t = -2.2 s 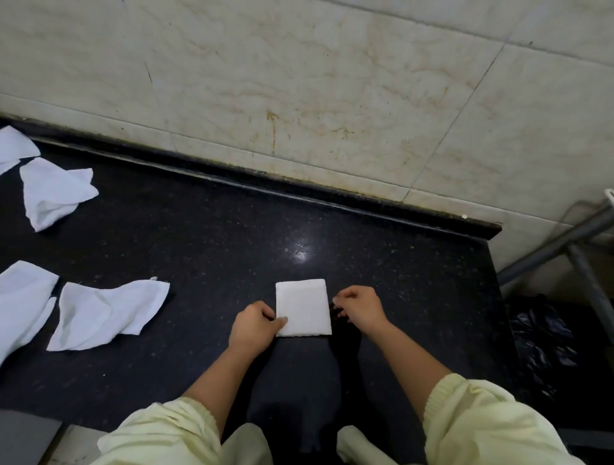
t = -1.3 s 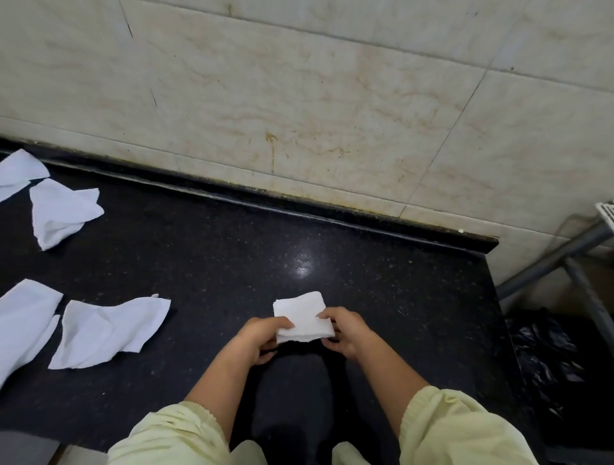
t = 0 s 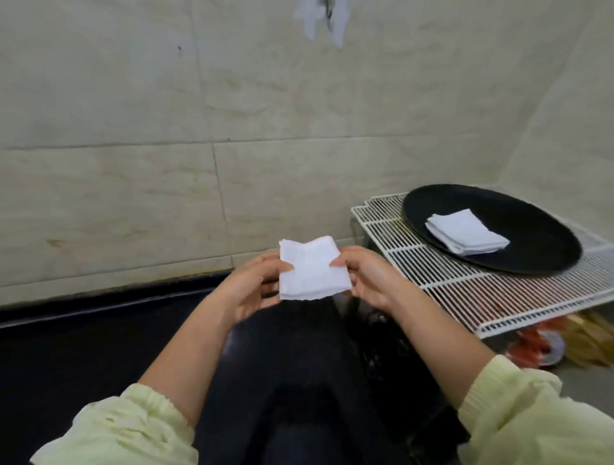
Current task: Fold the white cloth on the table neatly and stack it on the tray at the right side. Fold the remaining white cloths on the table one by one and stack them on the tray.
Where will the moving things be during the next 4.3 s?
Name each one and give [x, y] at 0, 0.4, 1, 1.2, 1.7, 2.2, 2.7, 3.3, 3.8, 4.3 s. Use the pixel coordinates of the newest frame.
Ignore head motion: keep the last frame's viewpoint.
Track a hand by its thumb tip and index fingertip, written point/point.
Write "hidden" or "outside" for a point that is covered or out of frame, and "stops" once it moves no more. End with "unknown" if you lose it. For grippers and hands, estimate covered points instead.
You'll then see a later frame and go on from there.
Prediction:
white cloth: [313, 269] [418, 215] [463, 220] [461, 223] [462, 228] [470, 218] [470, 218] hidden hidden hidden
left hand: [292, 268]/[295, 254] [417, 210]/[413, 199] [473, 215]/[458, 208] [468, 220]/[450, 211] [465, 224]/[446, 215] [399, 220]/[395, 215] [183, 401]/[177, 382] outside outside outside
right hand: [330, 266]/[326, 258] [452, 206]/[444, 201] [492, 210]/[486, 204] [492, 215]/[487, 209] [495, 221]/[490, 217] [435, 215]/[429, 206] [237, 382]/[229, 353] outside outside outside

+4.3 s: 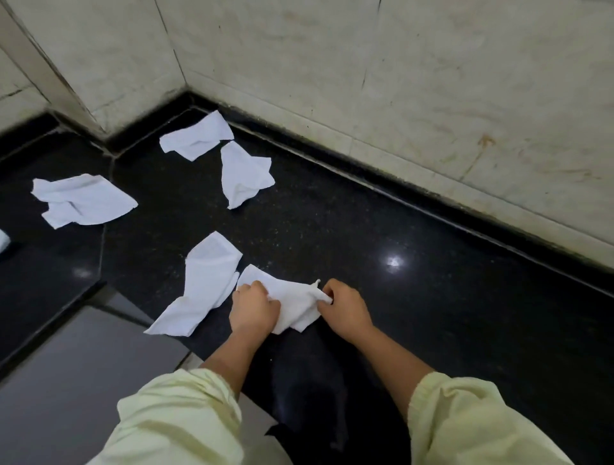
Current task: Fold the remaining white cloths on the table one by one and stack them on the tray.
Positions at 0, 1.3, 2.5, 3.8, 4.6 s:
white cloth: [287, 300] [449, 265] [398, 329] stops
left hand: [270, 300]/[265, 295] [397, 234]/[398, 244] [359, 295]/[357, 295] [373, 333]/[362, 318] [357, 318]/[347, 317]
right hand: [324, 301]/[326, 302] [527, 285]/[528, 285] [460, 323]/[454, 325] [446, 350]/[454, 351] [447, 340]/[453, 349]

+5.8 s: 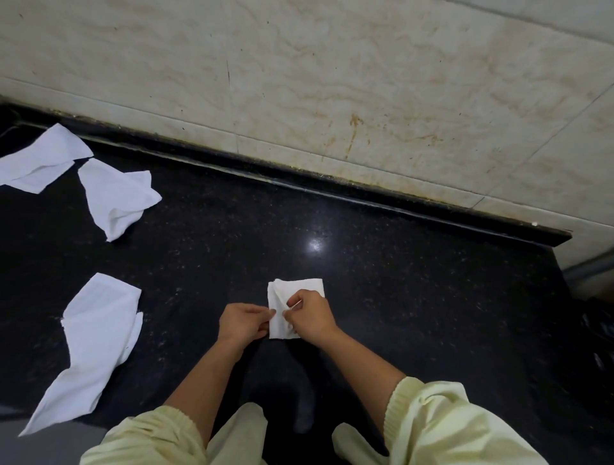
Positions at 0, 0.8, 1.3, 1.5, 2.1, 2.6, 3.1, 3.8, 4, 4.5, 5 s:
white cloth: [293, 307] [297, 308] [302, 311] [315, 300] [461, 262] outside outside outside outside outside outside
left hand: [275, 311]/[271, 313] [279, 300]/[272, 307] [282, 319]/[284, 310] [292, 309]/[298, 291] [422, 256]/[428, 234] outside outside outside outside outside outside
right hand: [288, 311]/[288, 303] [331, 300]/[327, 300] [320, 309]/[317, 300] [332, 299]/[329, 286] [476, 269]/[472, 256] outside outside outside outside outside outside

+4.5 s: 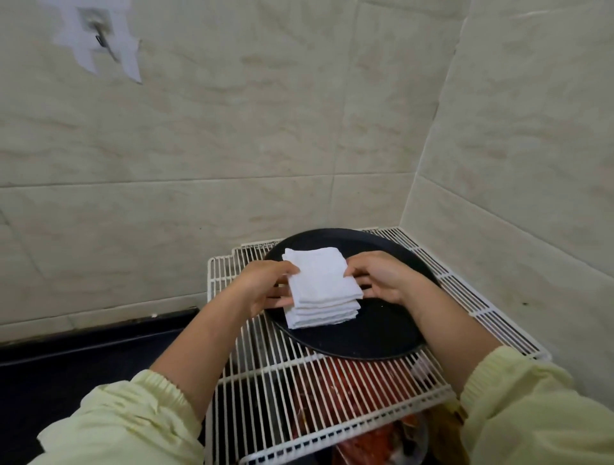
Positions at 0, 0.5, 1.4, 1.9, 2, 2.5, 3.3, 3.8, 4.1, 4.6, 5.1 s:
white cloth: [321, 276] [321, 285] [316, 294] hidden hidden hidden hidden hidden hidden hidden hidden
left hand: [300, 272]/[300, 273] [298, 284]/[293, 284] [1, 406]/outside outside outside unknown
right hand: [345, 276]/[339, 269] [344, 286]/[340, 279] [69, 373]/[73, 351] outside outside outside unknown

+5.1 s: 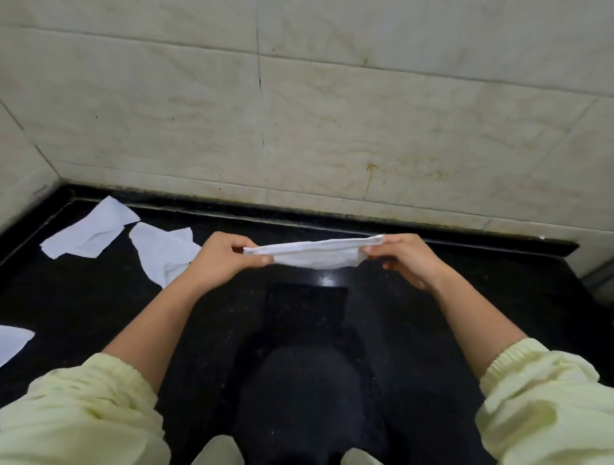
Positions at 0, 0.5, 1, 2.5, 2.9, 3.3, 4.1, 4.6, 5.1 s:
white cloth: [315, 252] [316, 336] [317, 333] [313, 327] [314, 329] [314, 329] [304, 329] [286, 329] [287, 329]
left hand: [273, 256]/[266, 260] [280, 362]/[275, 363] [271, 318]/[271, 329] [289, 324]/[273, 328] [283, 345]/[264, 345] [282, 348]/[264, 344] [266, 336]/[260, 340] [267, 336]/[259, 340] [259, 330]/[259, 342]
right hand: [362, 251]/[364, 250] [370, 359]/[371, 357] [366, 329]/[372, 339] [351, 324]/[360, 331] [361, 336]/[372, 339] [361, 336]/[367, 336] [332, 310]/[335, 312] [277, 325]/[279, 324] [273, 328]/[273, 338]

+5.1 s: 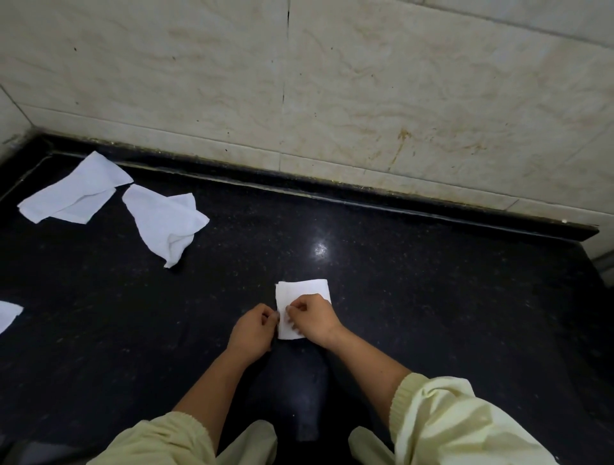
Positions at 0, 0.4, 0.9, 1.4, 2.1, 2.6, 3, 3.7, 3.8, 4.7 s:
white cloth: [300, 307] [305, 309] [309, 316] [334, 295] [554, 327] outside outside outside outside outside
left hand: [276, 310]/[275, 322] [280, 314]/[274, 316] [295, 311]/[290, 314] [319, 293]/[316, 284] [536, 323]/[529, 296] outside outside outside outside outside
right hand: [290, 308]/[290, 318] [346, 304]/[342, 308] [325, 308]/[326, 310] [354, 297]/[353, 285] [588, 340]/[581, 309] outside outside outside outside outside

